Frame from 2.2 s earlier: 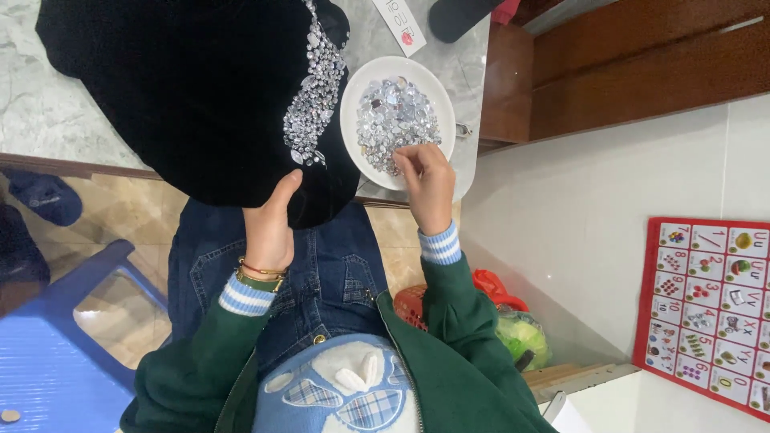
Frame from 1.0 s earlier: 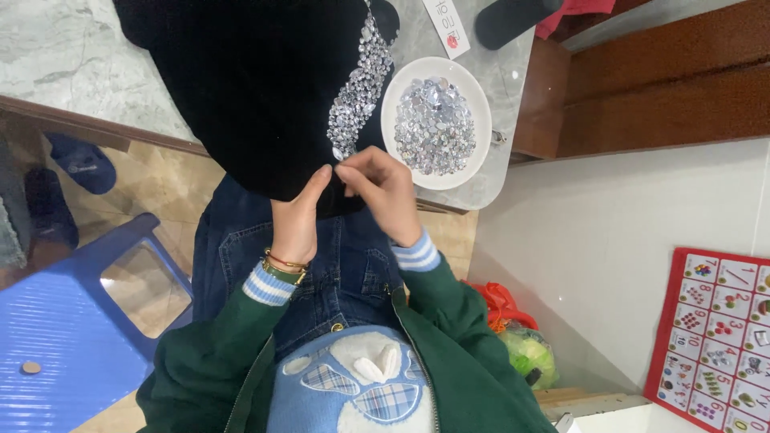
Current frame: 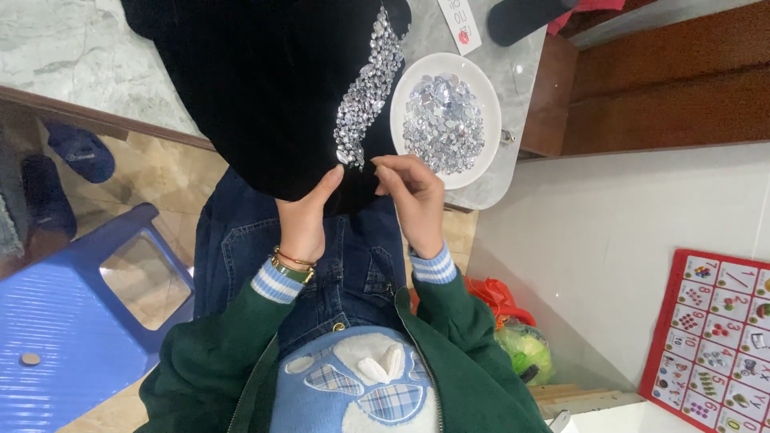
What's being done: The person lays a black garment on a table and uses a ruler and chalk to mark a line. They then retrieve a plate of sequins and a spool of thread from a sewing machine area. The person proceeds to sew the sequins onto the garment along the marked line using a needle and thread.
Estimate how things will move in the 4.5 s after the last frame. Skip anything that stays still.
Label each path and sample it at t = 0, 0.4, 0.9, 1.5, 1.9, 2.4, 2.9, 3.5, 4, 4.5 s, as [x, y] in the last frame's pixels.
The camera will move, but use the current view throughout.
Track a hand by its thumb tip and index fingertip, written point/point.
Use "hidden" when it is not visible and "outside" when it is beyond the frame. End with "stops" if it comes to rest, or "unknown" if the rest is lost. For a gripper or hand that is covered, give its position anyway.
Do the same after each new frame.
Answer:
black velvet garment with sequin trim: [274, 94] [279, 105] [281, 111] [280, 110] [279, 110] [277, 108] [278, 106] [278, 107] [276, 106] [280, 112]
sewing needle with black thread: [368, 160] [371, 173] [351, 176] [348, 178] [349, 178] [349, 179] [341, 177] hidden hidden hidden
left hand: [339, 173]/[307, 144] [338, 176]/[307, 148] [339, 178]/[317, 152] [338, 180]/[334, 168] [342, 176]/[342, 169] [341, 178]/[343, 170] [337, 178]/[311, 152] [332, 180]/[291, 155] [329, 181]/[288, 157] [323, 179]/[295, 154]
right hand: [378, 168]/[375, 160] [382, 182]/[379, 171] [359, 181]/[356, 174] [352, 181]/[352, 175] [350, 179]/[350, 176] [352, 179]/[350, 175] [344, 183]/[344, 172] [477, 190]/[472, 197] [679, 331]/[709, 326] [705, 259]/[704, 240]

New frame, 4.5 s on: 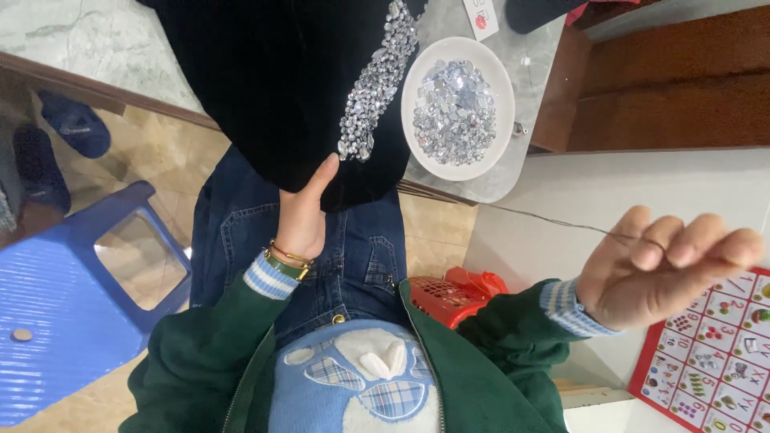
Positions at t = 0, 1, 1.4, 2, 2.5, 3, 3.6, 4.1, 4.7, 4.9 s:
left hand: [335, 163]/[305, 136] [345, 167]/[324, 135] [340, 166]/[317, 135] [346, 162]/[322, 132] [339, 169]/[307, 137] [340, 173]/[305, 139] [337, 168]/[296, 134] [337, 169]/[297, 137] [339, 170]/[305, 138] [339, 169]/[304, 139]
right hand: [728, 264]/[731, 245] [356, 171]/[359, 165] [370, 164]/[369, 159] [362, 169]/[361, 158] [374, 158]/[368, 159] [365, 154]/[360, 154] [361, 157]/[357, 156] [358, 150]/[356, 152] stops

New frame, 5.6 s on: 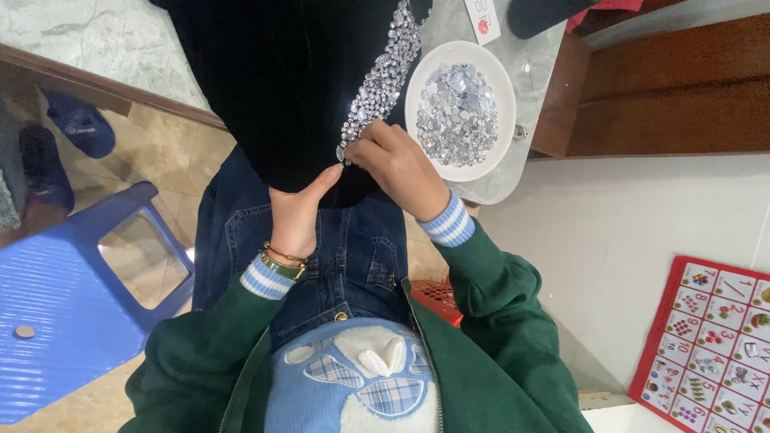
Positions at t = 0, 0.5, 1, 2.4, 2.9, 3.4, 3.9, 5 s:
sewing needle with black thread: [345, 155] [349, 155] [349, 151] [345, 167] [358, 197] hidden hidden [386, 191]
left hand: [345, 169]/[311, 137] [342, 175]/[311, 139] [346, 175]/[314, 138] [347, 171]/[324, 140] [346, 171]/[316, 140] [343, 166]/[312, 135] [331, 163]/[304, 139] [339, 169]/[325, 153]
right hand: [348, 149]/[353, 154] [351, 149]/[354, 149] [354, 148]/[355, 148] [350, 169]/[347, 167] [374, 212]/[373, 216] [424, 221]/[417, 227] [493, 242]/[489, 245] [398, 195]/[394, 188]

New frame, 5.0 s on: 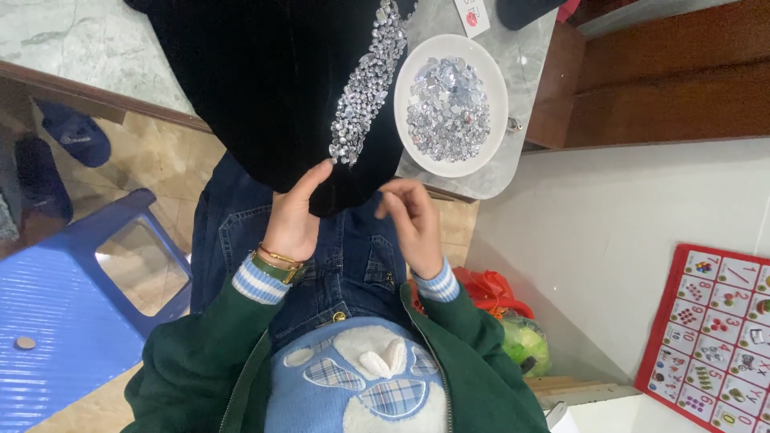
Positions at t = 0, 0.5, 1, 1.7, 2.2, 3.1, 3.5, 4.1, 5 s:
black velvet garment with sequin trim: [283, 91] [273, 78] [260, 53] [279, 77] stops
sewing needle with black thread: [378, 190] hidden hidden [380, 193] [354, 171] [343, 157] stops
left hand: [330, 170]/[317, 154] [304, 154]/[313, 144] [318, 155]/[329, 146] [321, 149]/[309, 135] [333, 149]/[319, 139] [340, 150]/[332, 154] [340, 151]/[332, 152] [347, 143]/[331, 147] [345, 154]/[332, 146]
right hand: [390, 194]/[386, 187] [371, 73]/[401, 22] unknown

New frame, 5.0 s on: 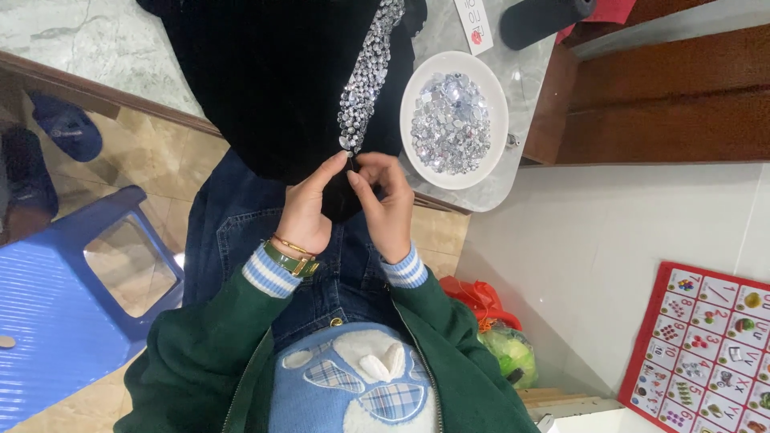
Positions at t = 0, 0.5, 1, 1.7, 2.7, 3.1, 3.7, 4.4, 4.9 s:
sewing needle with black thread: [351, 161] [348, 158] [357, 151] [377, 164] [362, 179] [356, 185] [342, 170] stops
left hand: [350, 163]/[336, 154] [352, 167]/[328, 146] [343, 160]/[318, 137] [342, 158]/[320, 136] [326, 159]/[290, 143] [326, 165]/[300, 142] [321, 167]/[294, 145] [339, 174]/[309, 146] [343, 176]/[316, 147]
right hand: [352, 172]/[359, 155] [350, 168]/[349, 147] [368, 147]/[362, 146] [385, 163]/[381, 163] [615, 237]/[608, 237] [361, 193]/[363, 187] [345, 178]/[347, 172] stops

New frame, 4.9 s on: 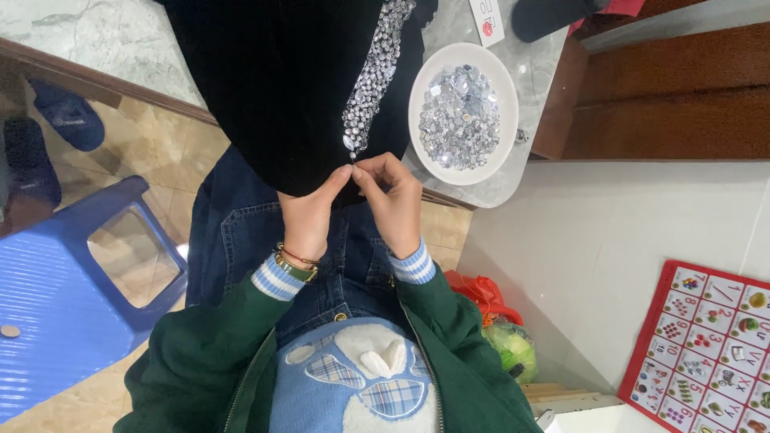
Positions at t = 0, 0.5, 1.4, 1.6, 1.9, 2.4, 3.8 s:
sewing needle with black thread: [353, 164] [353, 165] [353, 165] [354, 165] [356, 165] [351, 150] [484, 98]
left hand: [348, 169]/[321, 138] [348, 172]/[321, 141] [351, 174]/[324, 143] [353, 173]/[324, 142] [354, 175]/[325, 143] [346, 170]/[322, 142] [350, 168]/[303, 140]
right hand: [352, 168]/[354, 165] [354, 171]/[355, 167] [355, 174]/[355, 163] [356, 173]/[356, 163] [357, 172]/[358, 161] [356, 158]/[352, 143] [560, 120]/[546, 116]

